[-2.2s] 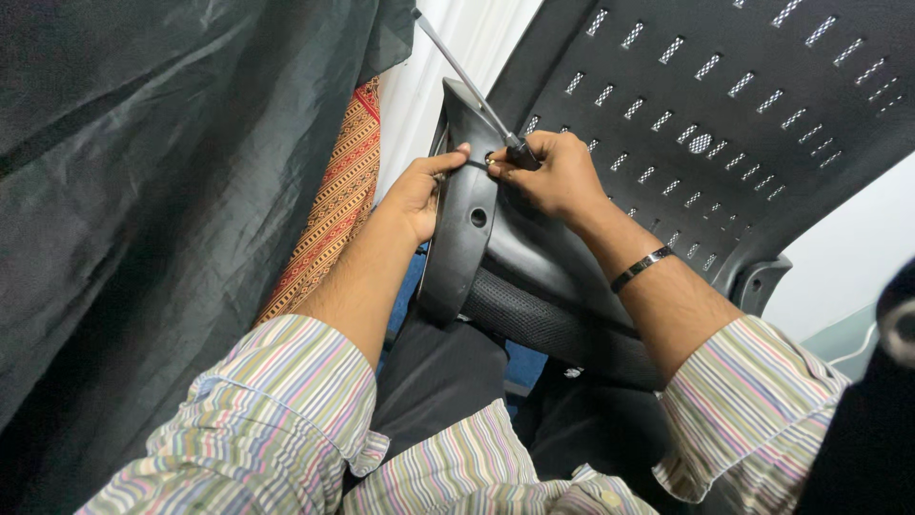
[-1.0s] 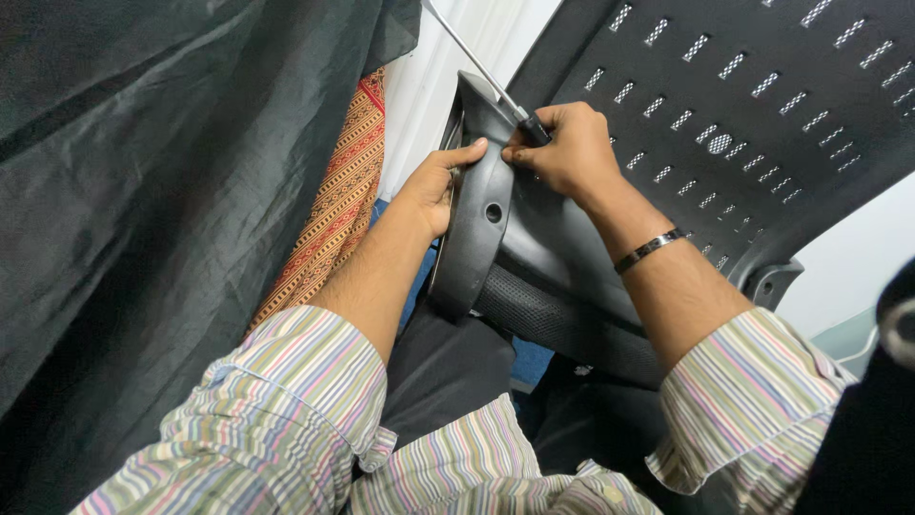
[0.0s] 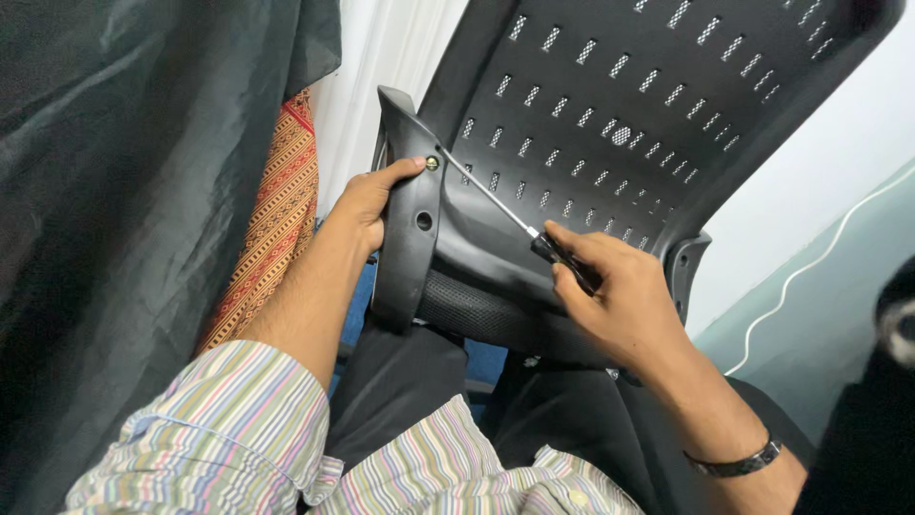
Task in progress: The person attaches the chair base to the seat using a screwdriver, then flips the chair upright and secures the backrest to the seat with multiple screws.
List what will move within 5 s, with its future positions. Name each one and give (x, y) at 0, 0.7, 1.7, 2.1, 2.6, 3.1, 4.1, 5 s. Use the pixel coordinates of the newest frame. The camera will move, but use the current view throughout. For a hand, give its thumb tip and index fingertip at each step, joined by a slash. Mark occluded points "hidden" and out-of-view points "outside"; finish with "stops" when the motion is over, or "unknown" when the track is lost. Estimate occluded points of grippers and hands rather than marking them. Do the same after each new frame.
black-handled screwdriver: (532, 233) (518, 213) (514, 192) (513, 184) (533, 182) (531, 194) (517, 204) (516, 189)
black office chair with perforated backrest: (600, 164) (599, 163) (604, 147) (606, 143) (597, 129) (598, 141) stops
right hand: (558, 268)/(550, 226) (552, 245)/(529, 218) (546, 223)/(527, 181) (541, 233)/(516, 186) (566, 208)/(542, 173) (549, 218)/(535, 187) (555, 259)/(528, 189) (552, 242)/(521, 203)

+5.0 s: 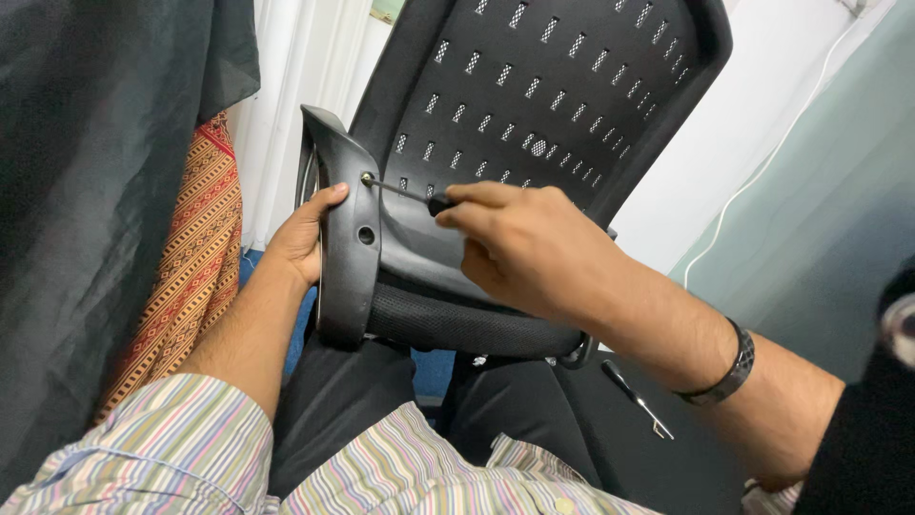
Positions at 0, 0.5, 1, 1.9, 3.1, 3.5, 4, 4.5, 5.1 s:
black-handled screwdriver: (437, 203) (439, 231) (438, 202) (451, 213) (441, 208) (447, 202) (441, 223) (448, 207) (443, 215)
right hand: (474, 248)/(443, 216) (458, 271)/(437, 231) (448, 215)/(434, 195) (468, 230)/(449, 208) (472, 252)/(442, 225) (470, 237)/(454, 205) (458, 245)/(448, 200) (461, 230)/(458, 203) (450, 257)/(449, 217)

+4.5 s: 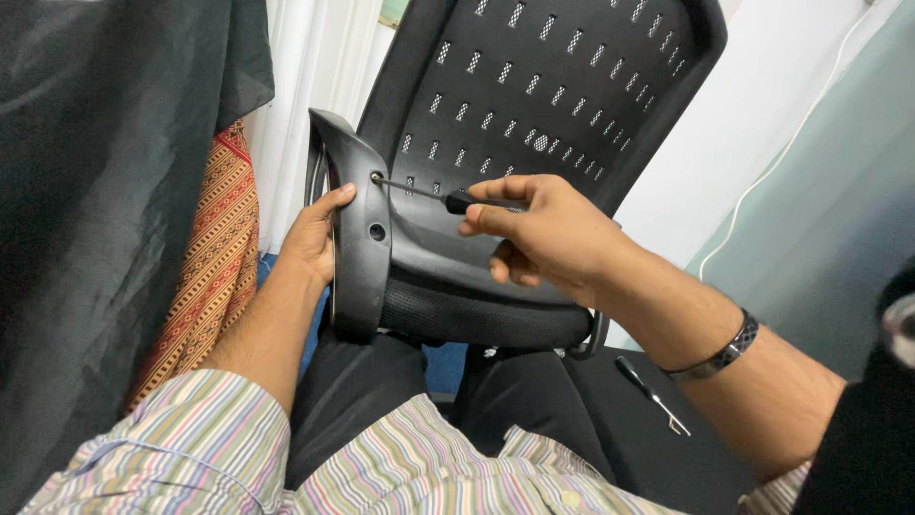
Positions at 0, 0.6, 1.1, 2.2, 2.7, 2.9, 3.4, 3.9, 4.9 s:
brass screw: (376, 177) (374, 175) (375, 177) (380, 166) (384, 159) stops
left hand: (352, 190)/(369, 190) (350, 189)/(366, 189) (349, 189)/(367, 191) (346, 110)/(316, 114) (403, 72)/(380, 98) (406, 70)/(381, 95) (406, 63)/(385, 91) (412, 46)/(385, 87) (413, 43)/(386, 93)
right hand: (470, 224)/(467, 197) (459, 251)/(457, 211) (482, 253)/(465, 207) (473, 225)/(466, 193) (460, 217)/(463, 188) (460, 222)/(461, 194) (482, 240)/(458, 205) (471, 235)/(453, 200) (459, 247)/(449, 195)

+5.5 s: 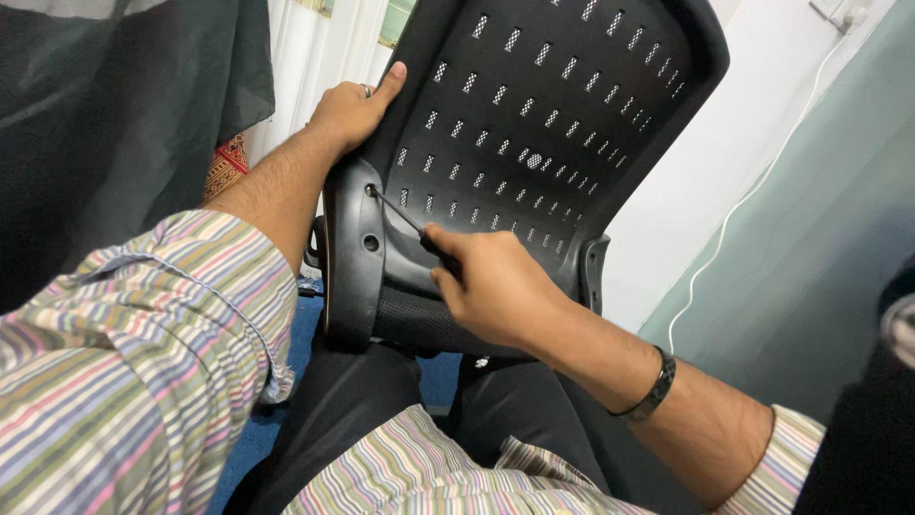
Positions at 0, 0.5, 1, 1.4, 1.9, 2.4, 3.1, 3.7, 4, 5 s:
black-handled screwdriver: (427, 236) (466, 265) (659, 316) (651, 323) (628, 304) (622, 297) (630, 293) (628, 294) (612, 302) (636, 300)
black office chair with perforated backrest: (512, 179) (505, 177) (483, 169) (485, 171) (476, 169) (482, 164) (490, 155) stops
left hand: (401, 72)/(380, 118) (402, 87)/(371, 111) (536, 219)/(512, 176) (532, 214)/(501, 157) (520, 213)/(500, 154) (513, 216)/(503, 158) (511, 214)/(505, 157) (512, 218)/(506, 160) stops
right hand: (442, 271)/(426, 225) (487, 297)/(484, 264) (679, 341)/(675, 324) (664, 352)/(667, 327) (643, 334)/(634, 311) (632, 311)/(631, 298) (644, 301)/(643, 297) (648, 298)/(641, 291) (625, 327)/(620, 310) (658, 316)/(652, 304)

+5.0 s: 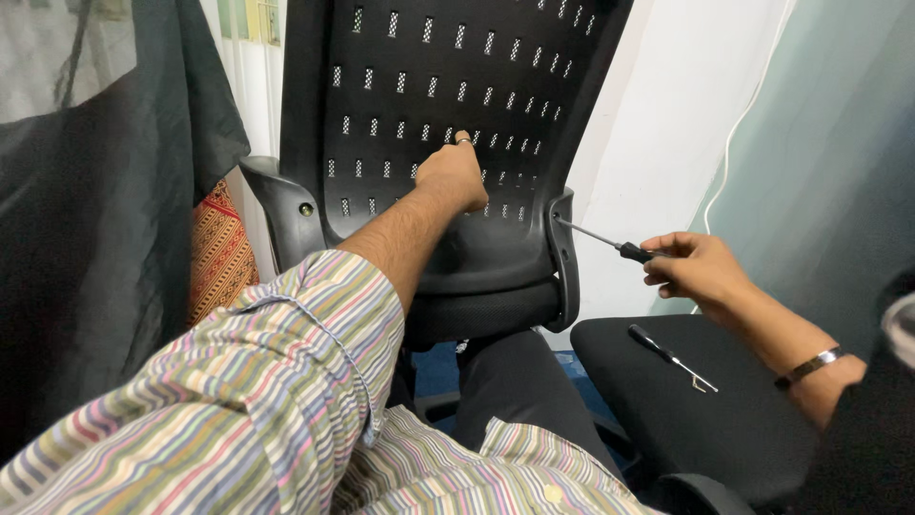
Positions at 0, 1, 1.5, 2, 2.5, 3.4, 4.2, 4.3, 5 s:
black-handled screwdriver: (623, 249) (590, 242) (593, 248) (618, 234) (621, 235) (620, 230) (614, 241) (611, 239) (608, 252)
black office chair with perforated backrest: (436, 140) (435, 140) (434, 141) (437, 138) (437, 132) (438, 134) (439, 136) (435, 136) (435, 160)
left hand: (467, 204)/(453, 141) (468, 203)/(452, 145) (469, 203)/(455, 149) (467, 202)/(455, 142) (471, 203)/(455, 142) (470, 202)/(456, 140) (471, 198)/(457, 142) (473, 197)/(456, 144) (533, 301)/(508, 301)
right hand: (648, 260)/(642, 248) (605, 250)/(599, 244) (609, 279)/(596, 245) (641, 256)/(636, 239) (636, 251)/(627, 232) (647, 247)/(632, 227) (637, 263)/(620, 237) (631, 257)/(621, 236) (622, 265)/(614, 262)

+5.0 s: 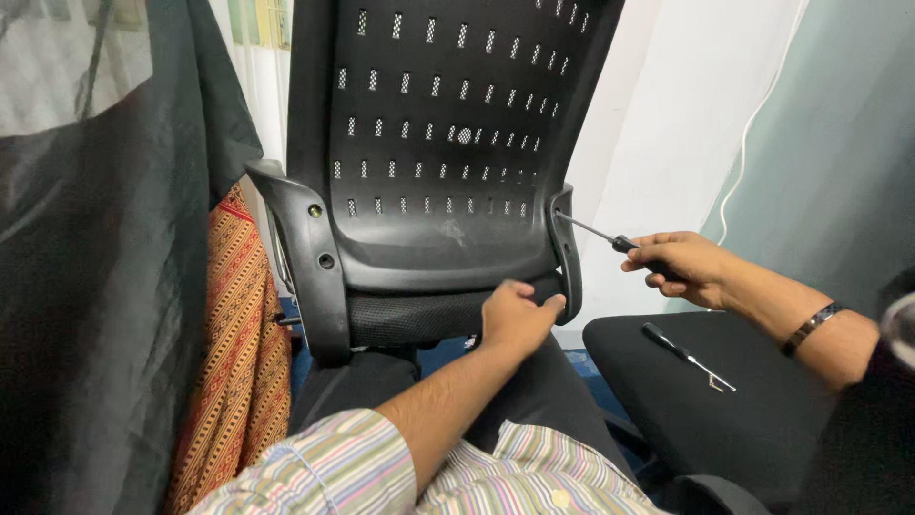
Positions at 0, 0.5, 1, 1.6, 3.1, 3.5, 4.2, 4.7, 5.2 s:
black-handled screwdriver: (619, 243) (612, 250) (609, 251) (607, 261) (611, 225) (608, 230) (612, 231) (599, 229) (600, 233)
black office chair with perforated backrest: (443, 157) (435, 169) (442, 170) (439, 169) (432, 159) stops
left hand: (544, 294)/(519, 295) (470, 300)/(461, 324) (465, 313)/(455, 337) (463, 313)/(452, 337) (461, 306)/(453, 333) stops
right hand: (633, 255)/(625, 252) (630, 272)/(623, 243) (626, 268)/(620, 243) (620, 283)/(616, 256) (631, 248)/(622, 224) (640, 237)/(627, 222) (635, 242)/(628, 224) (616, 249)/(609, 228) (617, 249)/(607, 226)

